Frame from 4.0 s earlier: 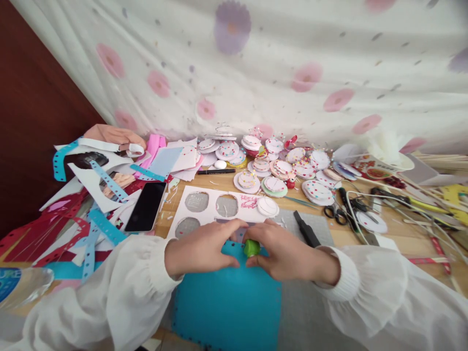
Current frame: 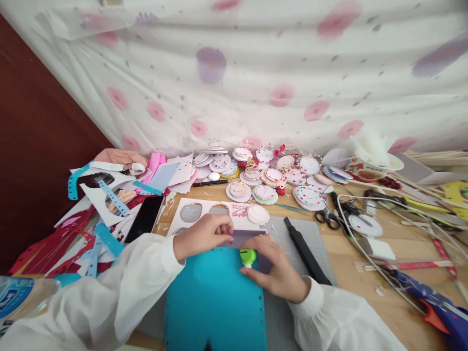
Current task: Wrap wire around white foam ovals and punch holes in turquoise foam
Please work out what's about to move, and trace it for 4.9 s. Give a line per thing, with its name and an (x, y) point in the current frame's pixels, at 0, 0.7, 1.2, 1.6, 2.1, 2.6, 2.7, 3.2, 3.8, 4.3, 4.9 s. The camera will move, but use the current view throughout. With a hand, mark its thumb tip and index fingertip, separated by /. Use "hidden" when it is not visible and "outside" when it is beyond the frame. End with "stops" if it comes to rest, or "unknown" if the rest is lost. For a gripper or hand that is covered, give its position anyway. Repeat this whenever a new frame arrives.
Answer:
turquoise sheet with punched edges: (216, 297) (221, 288) (235, 285) (247, 283) (216, 300) (229, 254) (235, 264) (227, 245) stops
small green hole punch: (248, 257) (273, 251) (288, 261) (304, 270) (302, 264) (290, 259) stops
shallow white box: (245, 238) (225, 231) (209, 226) (193, 206) stops
right hand: (241, 270)/(241, 253) (266, 265)/(264, 247) unknown

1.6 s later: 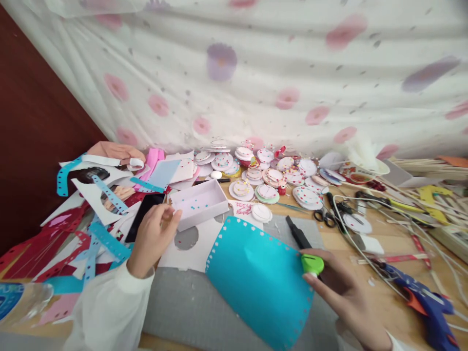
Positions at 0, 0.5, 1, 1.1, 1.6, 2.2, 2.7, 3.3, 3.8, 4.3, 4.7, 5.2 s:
turquoise sheet with punched edges: (260, 278) (237, 295) (250, 250) (250, 260) (234, 243) (237, 239) (237, 240) (237, 240) (238, 240) stops
small green hole punch: (312, 264) (311, 259) (294, 255) stops
left hand: (181, 213)/(176, 214) (210, 287)/(218, 282) (197, 281)/(205, 268) (207, 287)/(219, 279) (213, 278)/(217, 272) (215, 263)/(208, 271) (213, 263)/(205, 268) (203, 259)/(201, 259) (230, 304)/(238, 269) (230, 305)/(238, 270) (233, 305)/(238, 268) (231, 301)/(239, 267)
right hand: (305, 272)/(303, 254) (303, 268)/(300, 249) (297, 265)/(303, 237) (301, 272)/(316, 246) (255, 281)/(248, 272) (249, 267)/(254, 274) (249, 266)/(254, 273) (249, 266)/(254, 273) (249, 266)/(252, 273) (251, 268)/(245, 265) (243, 315)/(232, 279) (273, 316)/(262, 280)

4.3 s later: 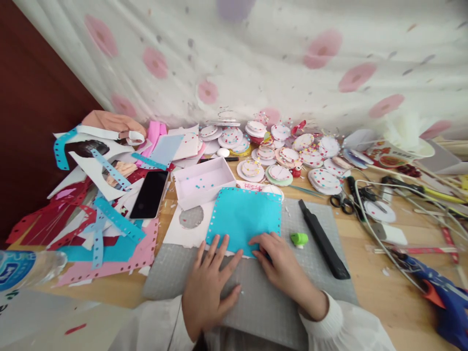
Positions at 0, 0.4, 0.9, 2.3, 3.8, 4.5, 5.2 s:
turquoise sheet with punched edges: (245, 221) (246, 222) (246, 222) hidden (213, 226) hidden hidden
black utility knife: (324, 240) (324, 240) (324, 240) (321, 238) (289, 292) (292, 300) (293, 286)
right hand: (256, 250)/(250, 247) (246, 293)/(236, 261) (276, 295)/(268, 263) (320, 247)/(330, 236) (294, 311)/(291, 287) (296, 315)/(294, 289) (295, 300)/(293, 278)

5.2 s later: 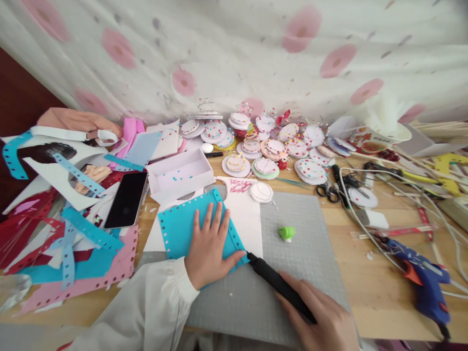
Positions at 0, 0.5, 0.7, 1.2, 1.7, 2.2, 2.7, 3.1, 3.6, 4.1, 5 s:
turquoise sheet with punched edges: hidden (200, 236) (201, 238) (202, 243) (202, 243) (202, 242) (201, 242) (203, 259) stops
small green hole punch: (287, 233) (287, 233) (287, 233) (287, 233) (287, 233) (287, 233) (287, 233) (287, 233) (287, 233) (285, 230) (278, 251)
shallow white box: (180, 175) (180, 175) (180, 175) (180, 175) (180, 175) (180, 175) (180, 175) (180, 175) (180, 175) (180, 174) (164, 209)
black utility knife: (281, 286) (278, 279) (279, 278) (277, 282) (263, 255) (249, 231) (238, 215) (324, 243) (319, 243) (321, 239) (321, 239)
thin turquoise punched strip: hidden hidden hidden hidden hidden hidden hidden (207, 222) (34, 181) (14, 197) (14, 197)
right hand: (284, 299)/(281, 276) (281, 289)/(279, 268) (283, 290)/(280, 269) (281, 292)/(278, 269) (268, 264)/(267, 248) (253, 238)/(254, 224) (245, 225)/(248, 211) (312, 254)/(331, 242) (313, 255)/(326, 240) (283, 259)/(283, 237) (274, 258)/(270, 248)

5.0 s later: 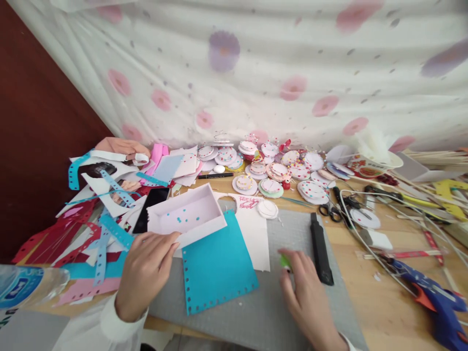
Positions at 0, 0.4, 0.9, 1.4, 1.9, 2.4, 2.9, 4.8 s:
turquoise sheet with punched edges: (218, 263) (216, 268) (271, 291) (294, 315) (289, 291) (284, 263) (257, 255) (248, 267)
small green hole punch: (284, 262) (259, 286) (355, 297) (369, 304) (338, 276) (309, 249) (301, 216) (250, 238)
shallow white box: (186, 216) (181, 222) (196, 218) (242, 233) (244, 238) stops
left hand: (177, 244)/(184, 236) (170, 251)/(177, 242) (187, 245)/(197, 239) (251, 263)/(258, 257) unknown
right hand: (280, 266)/(277, 257) (250, 278)/(254, 280) (328, 292)/(327, 290) (343, 307)/(345, 307) (304, 279)/(309, 274) (291, 253)/(293, 258) (287, 223)/(288, 224) (248, 255)/(236, 233)

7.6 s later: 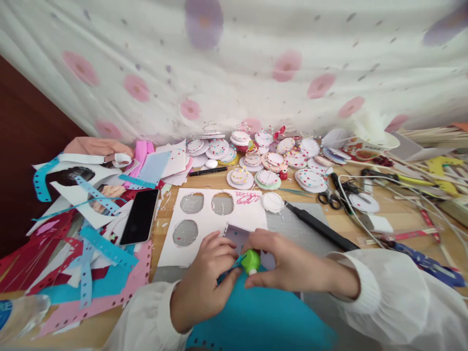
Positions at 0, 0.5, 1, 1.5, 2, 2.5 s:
left hand: (239, 270)/(246, 274) (257, 297)/(244, 262) (264, 281)/(238, 267) (239, 267)/(218, 277) (239, 263)/(220, 274) (266, 288)/(247, 264)
right hand: (246, 290)/(246, 263) (245, 274)/(247, 260) (245, 270)/(250, 262) (244, 283)/(249, 263) (242, 278)/(252, 264) (248, 272)/(248, 264)

